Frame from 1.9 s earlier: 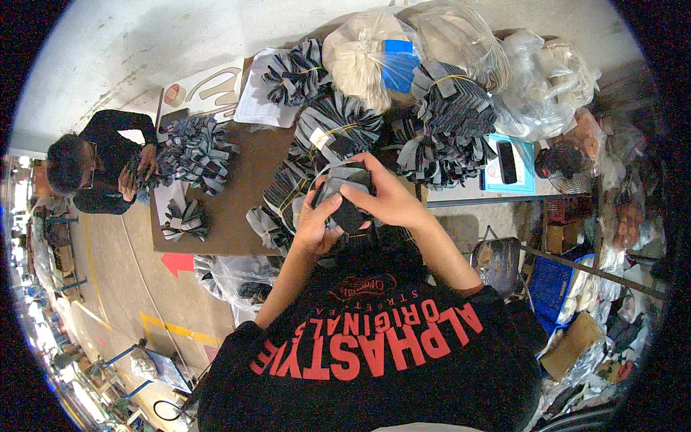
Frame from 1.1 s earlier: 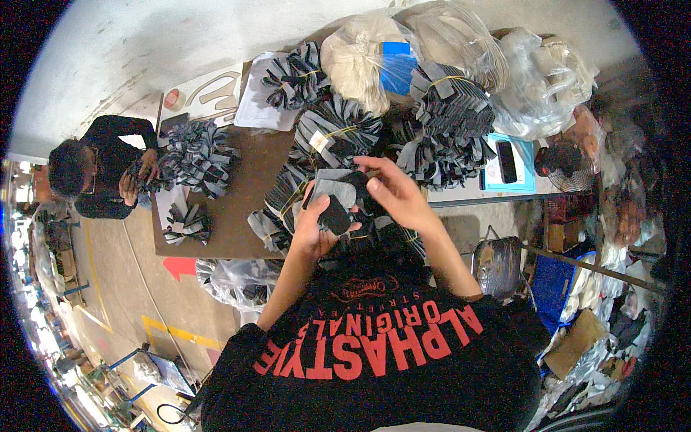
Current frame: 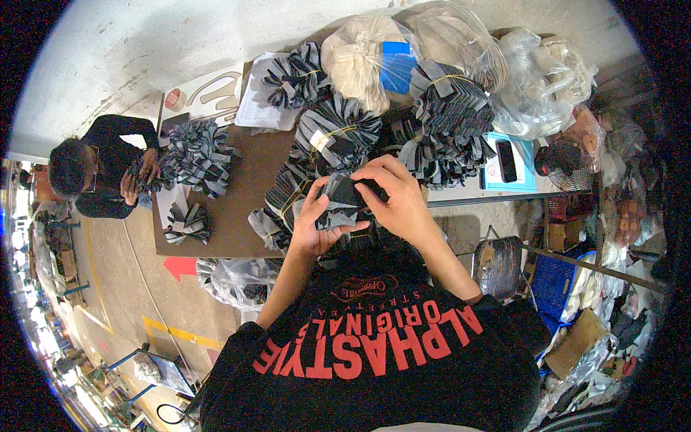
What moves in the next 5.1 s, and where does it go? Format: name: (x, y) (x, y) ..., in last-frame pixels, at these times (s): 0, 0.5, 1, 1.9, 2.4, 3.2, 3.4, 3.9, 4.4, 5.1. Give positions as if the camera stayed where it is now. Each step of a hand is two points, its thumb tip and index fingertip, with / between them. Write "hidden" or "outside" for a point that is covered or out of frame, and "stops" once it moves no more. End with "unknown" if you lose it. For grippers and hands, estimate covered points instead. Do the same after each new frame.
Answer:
stack of grey and black fabric pieces: (341, 201) (341, 206) (345, 205) (341, 207) (343, 212) (331, 215) (336, 223) (347, 231) stops
left hand: (321, 193)/(334, 178) (311, 191)/(335, 182) (325, 209)/(337, 187) (331, 215)/(336, 179) (330, 199)/(341, 183) (309, 190)/(349, 201) (311, 204)/(352, 193) (327, 234)/(348, 193) (339, 231)/(344, 194) (341, 228)/(346, 181)
right hand: (359, 189)/(357, 176) (352, 206)/(352, 174) (364, 194)/(364, 170) (364, 205)/(347, 187) (375, 214)/(356, 196) (356, 228)/(334, 212) (361, 243)/(341, 224) (358, 224)/(346, 194) (353, 241)/(350, 197) (343, 262)/(337, 190)

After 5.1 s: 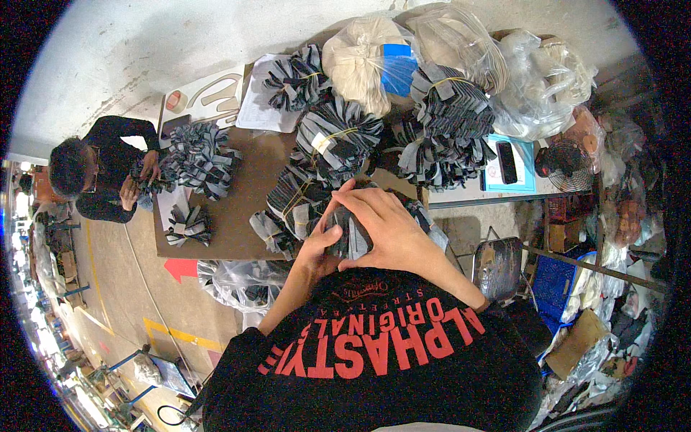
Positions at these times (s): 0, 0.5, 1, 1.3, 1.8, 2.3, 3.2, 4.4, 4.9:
stack of grey and black fabric pieces: (349, 230) (348, 227) (348, 229) (347, 228) (347, 222) (343, 224) (328, 240) stops
left hand: (343, 230)/(348, 184) (347, 232)/(348, 182) (338, 203)/(347, 176) (346, 204)/(351, 179) (331, 198)/(345, 186) (355, 228)/(346, 175) (318, 252)/(323, 205) (317, 255)/(323, 207) (312, 255)/(320, 200)
right hand: (346, 264)/(339, 192) (350, 257)/(341, 189) (347, 254)/(334, 197) (344, 253)/(336, 190) (345, 250)/(339, 187) (341, 246)/(331, 189) (368, 194)/(364, 186) (375, 203)/(360, 197) (377, 205)/(369, 201)

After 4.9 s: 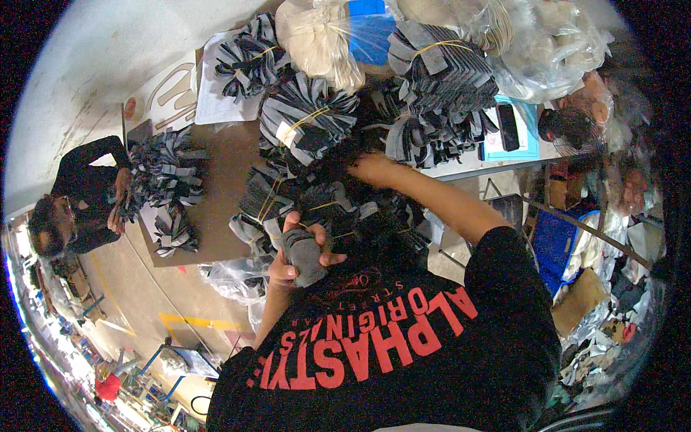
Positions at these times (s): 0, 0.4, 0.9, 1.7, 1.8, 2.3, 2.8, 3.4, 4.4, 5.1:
stack of grey and black fabric pieces: (303, 256) (305, 255) (272, 238) (303, 235) (303, 235) (304, 243) (306, 241) (312, 237) (306, 233) (300, 238)
small bunch of grey fabric pieces: hidden hidden (354, 167) (328, 216) (330, 217) (316, 239) (315, 238) (323, 232) (323, 224) hidden
left hand: (292, 277)/(291, 212) (290, 275)/(293, 211) (259, 253)/(254, 202) (294, 238)/(293, 188) (293, 238)/(295, 188) (288, 249)/(299, 190) (289, 247)/(308, 194) (313, 243)/(316, 192) (328, 247)/(303, 199) (321, 246)/(290, 209)
right hand: (364, 180)/(355, 176) (367, 191)/(352, 183) (352, 171)/(350, 157) (331, 216)/(327, 198) (331, 216)/(328, 200) (331, 284)/(317, 258) (334, 259)/(324, 247) (338, 241)/(331, 228) (332, 249)/(336, 242) (327, 249)/(327, 244)

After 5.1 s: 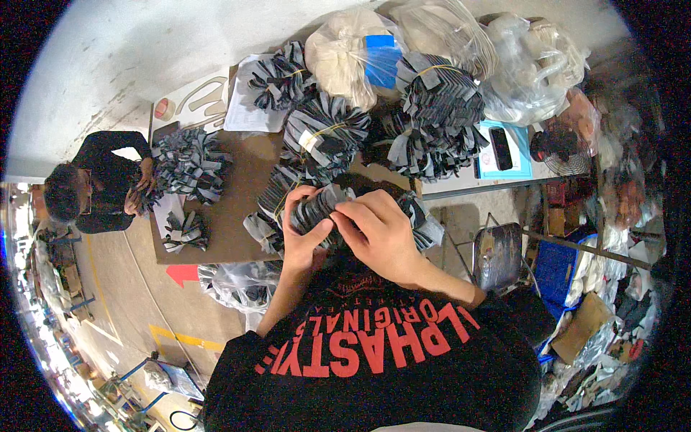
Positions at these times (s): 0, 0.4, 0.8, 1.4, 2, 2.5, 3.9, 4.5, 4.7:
stack of grey and black fabric pieces: (318, 208) (307, 220) (315, 260) (288, 203) (246, 236) (261, 230) (272, 214) (256, 220) (250, 229)
rubber-banded bundle of grey fabric pieces: hidden hidden (387, 221) (387, 221) (387, 221) (387, 221) (384, 216) (375, 205) (375, 197)
left hand: (335, 222)/(311, 188) (322, 230)/(302, 196) (329, 287)/(292, 200) (299, 217)/(271, 182) (221, 244)/(241, 222) (238, 235)/(252, 213) (245, 213)/(258, 188) (230, 222)/(246, 195) (225, 231)/(243, 206)
right hand: (342, 217)/(344, 206) (341, 244)/(330, 223) (337, 279)/(304, 242) (299, 223)/(280, 182) (376, 186)/(376, 179) (375, 183)/(375, 179) (401, 236)/(386, 209) (376, 233)/(388, 179) (384, 211)/(377, 171)

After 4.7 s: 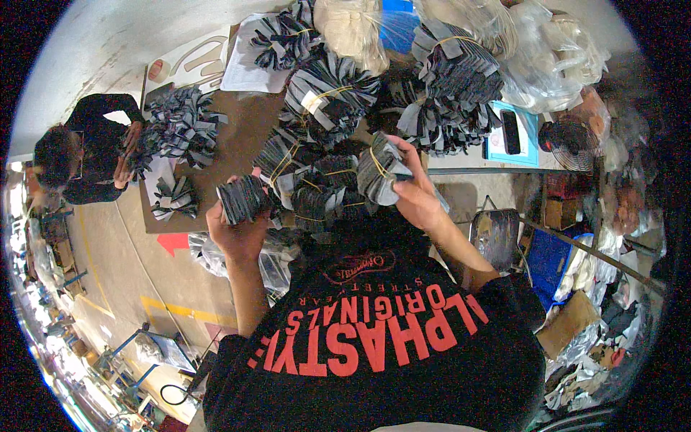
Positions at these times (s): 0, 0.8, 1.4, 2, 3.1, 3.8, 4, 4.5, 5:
stack of grey and black fabric pieces: (243, 199) (270, 225) (271, 205) (267, 208) (255, 200) (271, 191) (262, 196) (287, 189) (319, 185)
rubber-banded bundle of grey fabric pieces: (383, 171) (325, 172) (341, 201) (322, 181) (305, 160) (305, 160) (305, 160) (305, 160) hidden
rubber-banded bundle of grey fabric pieces: hidden (359, 196) (386, 208) (374, 195) (365, 190) (372, 177) (371, 174) (351, 177) (355, 185)
yellow rubber band: hidden (361, 201) hidden hidden (359, 184) (370, 175) (368, 171) (346, 170) (356, 186)
left hand: (215, 201)/(236, 173) (244, 228)/(277, 169) (221, 205)/(270, 154) (248, 214)/(287, 162) (223, 203)/(258, 162) (247, 182)/(268, 171) (238, 195)/(254, 180) (276, 184)/(268, 154) (314, 191)/(305, 149)
right hand: (393, 186)/(387, 142) (380, 196)/(367, 158) (402, 177)/(358, 187) (389, 169)/(350, 184) (371, 155)/(342, 174) (385, 163)/(353, 141) (378, 159)/(357, 141) (356, 157)/(338, 145) (333, 194)/(338, 145)

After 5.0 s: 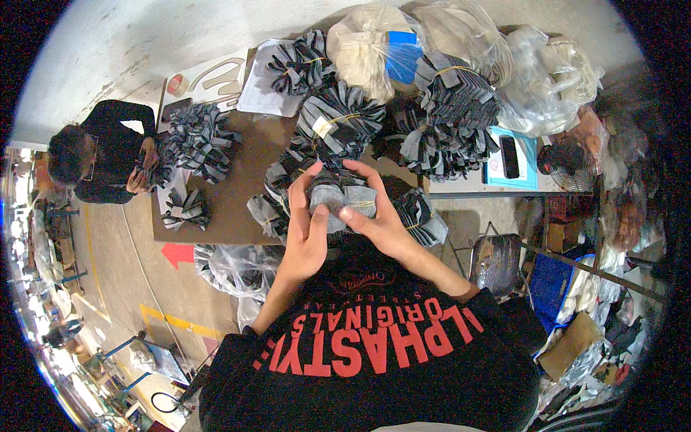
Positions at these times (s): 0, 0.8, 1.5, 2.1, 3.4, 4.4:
stack of grey and black fabric pieces: (326, 201) (334, 189) (320, 176) (314, 188) (313, 191) (303, 194)
rubber-banded bundle of grey fabric pieces: (358, 202) (368, 198) (345, 194) (334, 187) (329, 181) (324, 183)
yellow rubber band: (360, 203) (370, 214) hidden hidden (323, 217) (343, 218)
left hand: (321, 206)/(315, 168) (316, 208)/(307, 159) (291, 178)/(318, 156) (281, 174)/(316, 156) (281, 170)/(314, 159) (277, 174)/(313, 163)
right hand: (339, 210)/(345, 166) (337, 220)/(354, 161) (321, 212)/(349, 153) (325, 211)/(339, 153) (342, 224)/(341, 213) (363, 241)/(365, 238)

